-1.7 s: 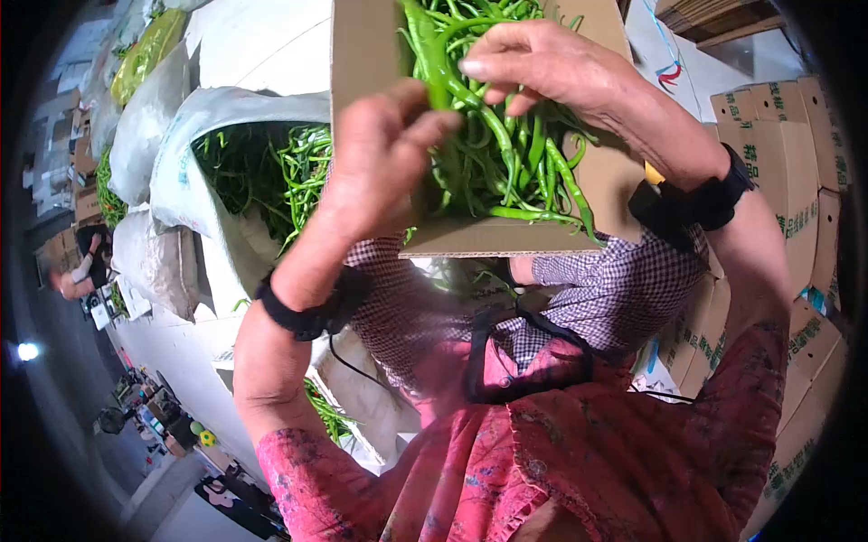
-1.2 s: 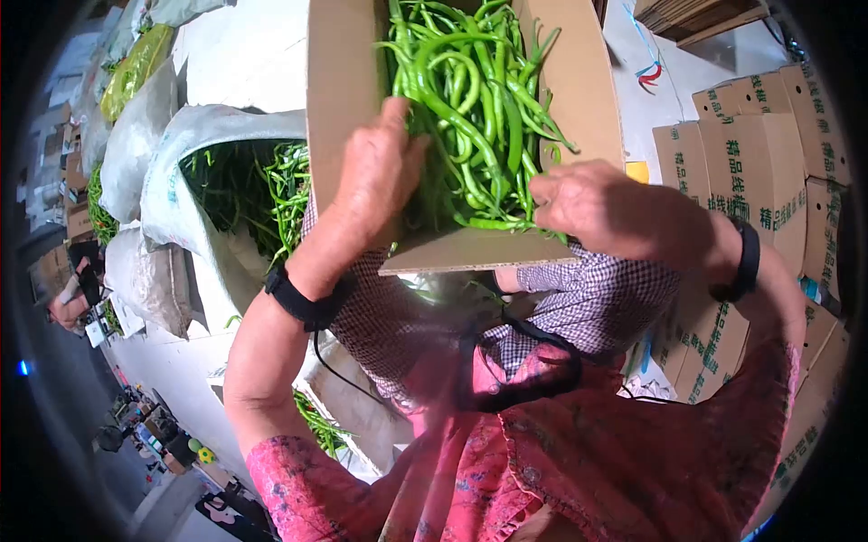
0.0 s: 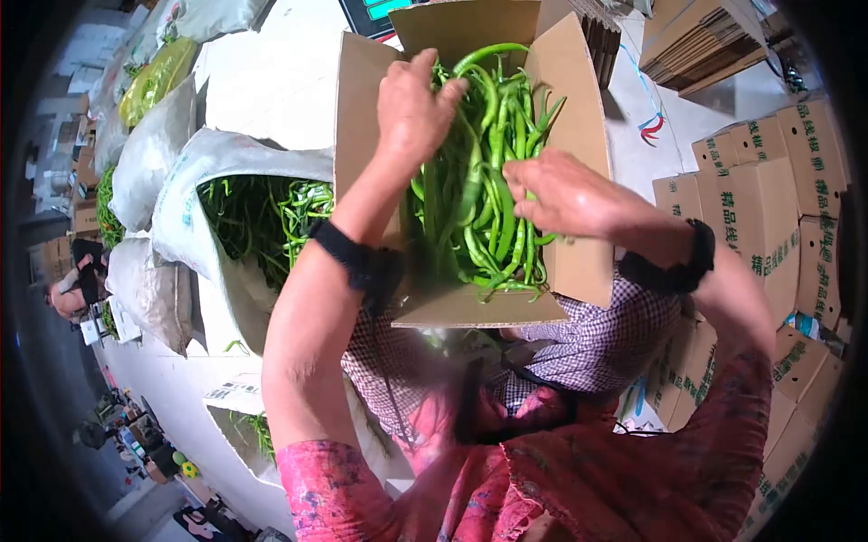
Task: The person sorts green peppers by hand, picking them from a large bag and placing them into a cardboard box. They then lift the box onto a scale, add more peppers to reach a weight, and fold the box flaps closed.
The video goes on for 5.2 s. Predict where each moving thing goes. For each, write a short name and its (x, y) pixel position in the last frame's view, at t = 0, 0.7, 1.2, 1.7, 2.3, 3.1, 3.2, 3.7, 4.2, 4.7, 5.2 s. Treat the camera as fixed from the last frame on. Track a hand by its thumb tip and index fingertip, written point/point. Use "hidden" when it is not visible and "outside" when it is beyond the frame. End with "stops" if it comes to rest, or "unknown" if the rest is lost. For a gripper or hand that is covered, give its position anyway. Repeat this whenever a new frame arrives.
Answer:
long green pepper: hidden hidden hidden hidden (444, 122) (437, 129) (433, 126) (430, 121) (364, 174) (402, 298) (216, 423)
left hand: (461, 83)/(435, 60) (503, 134)/(495, 98) (481, 113)/(470, 82) (428, 114)/(417, 95) (431, 169)/(445, 147) (414, 164)/(426, 148) (413, 163)/(421, 146) (419, 154)/(416, 139) (327, 184)/(336, 162) (385, 276)/(393, 241) (214, 415)/(218, 407)
right hand: (523, 207)/(526, 191) (514, 188)/(510, 176) (536, 172)/(537, 156) (512, 169)/(512, 157) (488, 187)/(494, 173) (485, 160)/(486, 156) (485, 151)/(486, 149) (482, 167)/(480, 154) (462, 159)/(485, 151) (389, 292)/(403, 285) (392, 419)/(388, 407)

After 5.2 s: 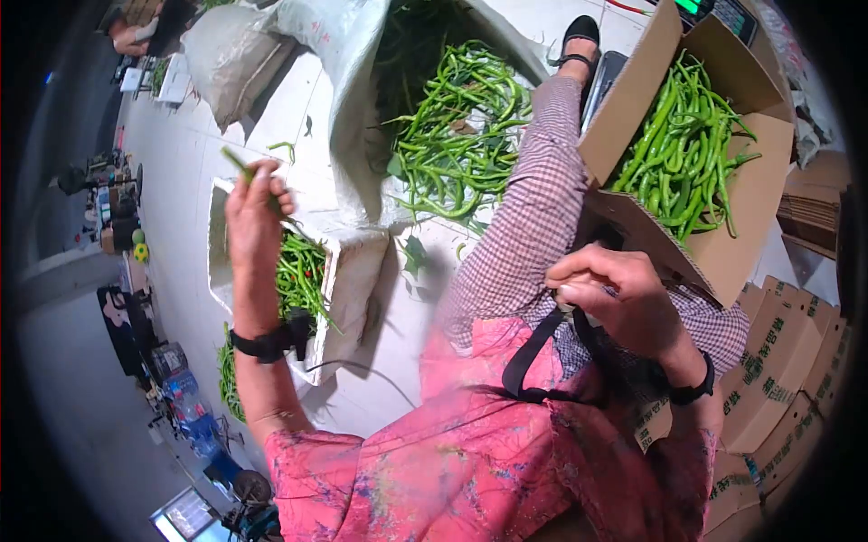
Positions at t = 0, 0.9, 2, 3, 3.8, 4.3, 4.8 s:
long curved green pepper: hidden (421, 92) (689, 94) hidden hidden hidden hidden
left hand: (265, 170)/(275, 165) (420, 112)/(416, 109) (688, 107)/(683, 98) (715, 81)/(705, 64) (391, 270)/(407, 258) (373, 346)/(374, 336) (338, 130)/(339, 128)
right hand: (572, 285)/(564, 272) (571, 275)/(568, 267) (752, 259)/(744, 254) (750, 183)/(746, 151) (661, 342)/(658, 332) (627, 217)/(626, 217) (571, 424)/(580, 417)

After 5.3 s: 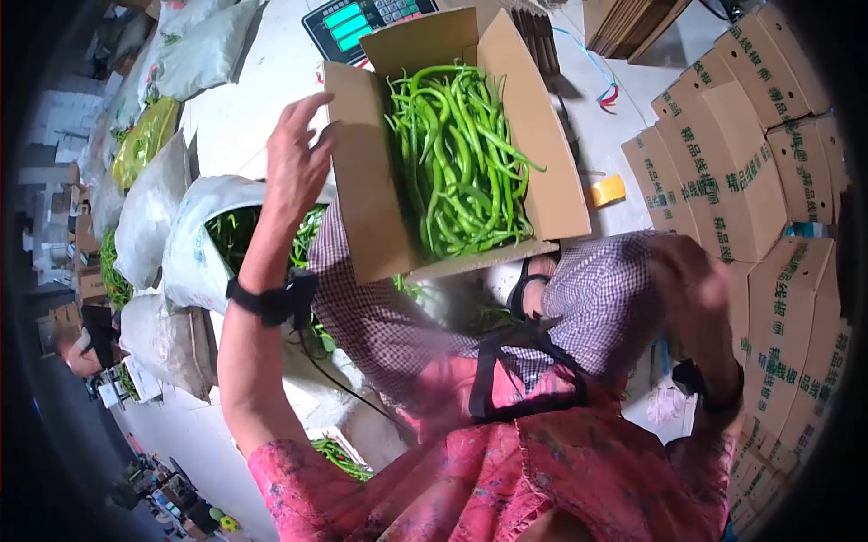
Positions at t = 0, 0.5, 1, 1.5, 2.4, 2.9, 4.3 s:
cardboard box of peppers: (456, 152) (453, 153) (452, 167) (454, 173) (459, 173) stops
left hand: (335, 126)/(330, 98) (407, 49)/(404, 22) (426, 83)/(427, 68) (435, 120)/(429, 87) (432, 126)/(462, 104) (432, 124)/(458, 104) (474, 151)/(457, 102)
right hand: (655, 266)/(656, 248) (493, 159)/(488, 154) (454, 173)/(443, 143) (440, 167)/(423, 152) (464, 141)/(469, 117) (499, 220)/(492, 197) (513, 253)/(489, 204)

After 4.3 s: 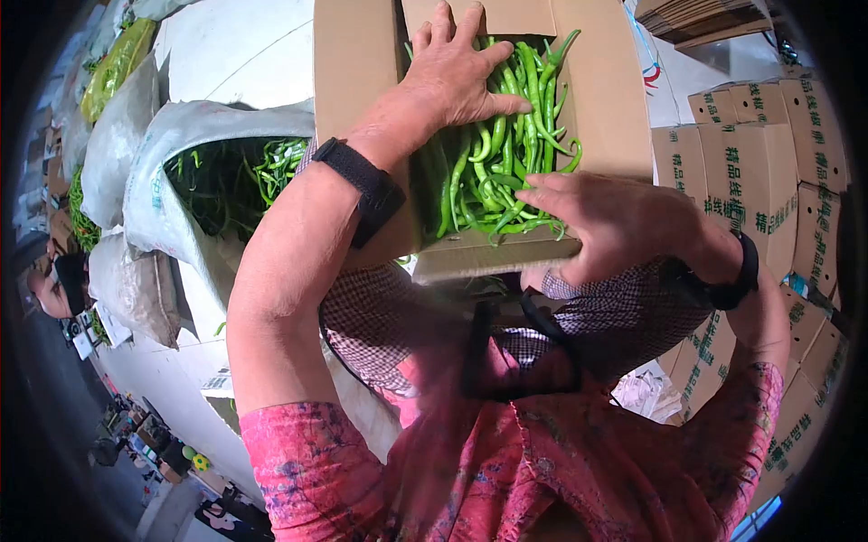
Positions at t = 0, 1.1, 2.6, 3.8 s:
cardboard box of peppers: (486, 135) (483, 116) (463, 110) (490, 110)
left hand: (521, 113)/(509, 44) (532, 107)/(508, 44) (520, 88)/(503, 45) (480, 74)/(455, 26)
right hand: (559, 269)/(535, 193) (526, 202)/(542, 163) (529, 60)/(536, 20) (511, 89)/(498, 66)

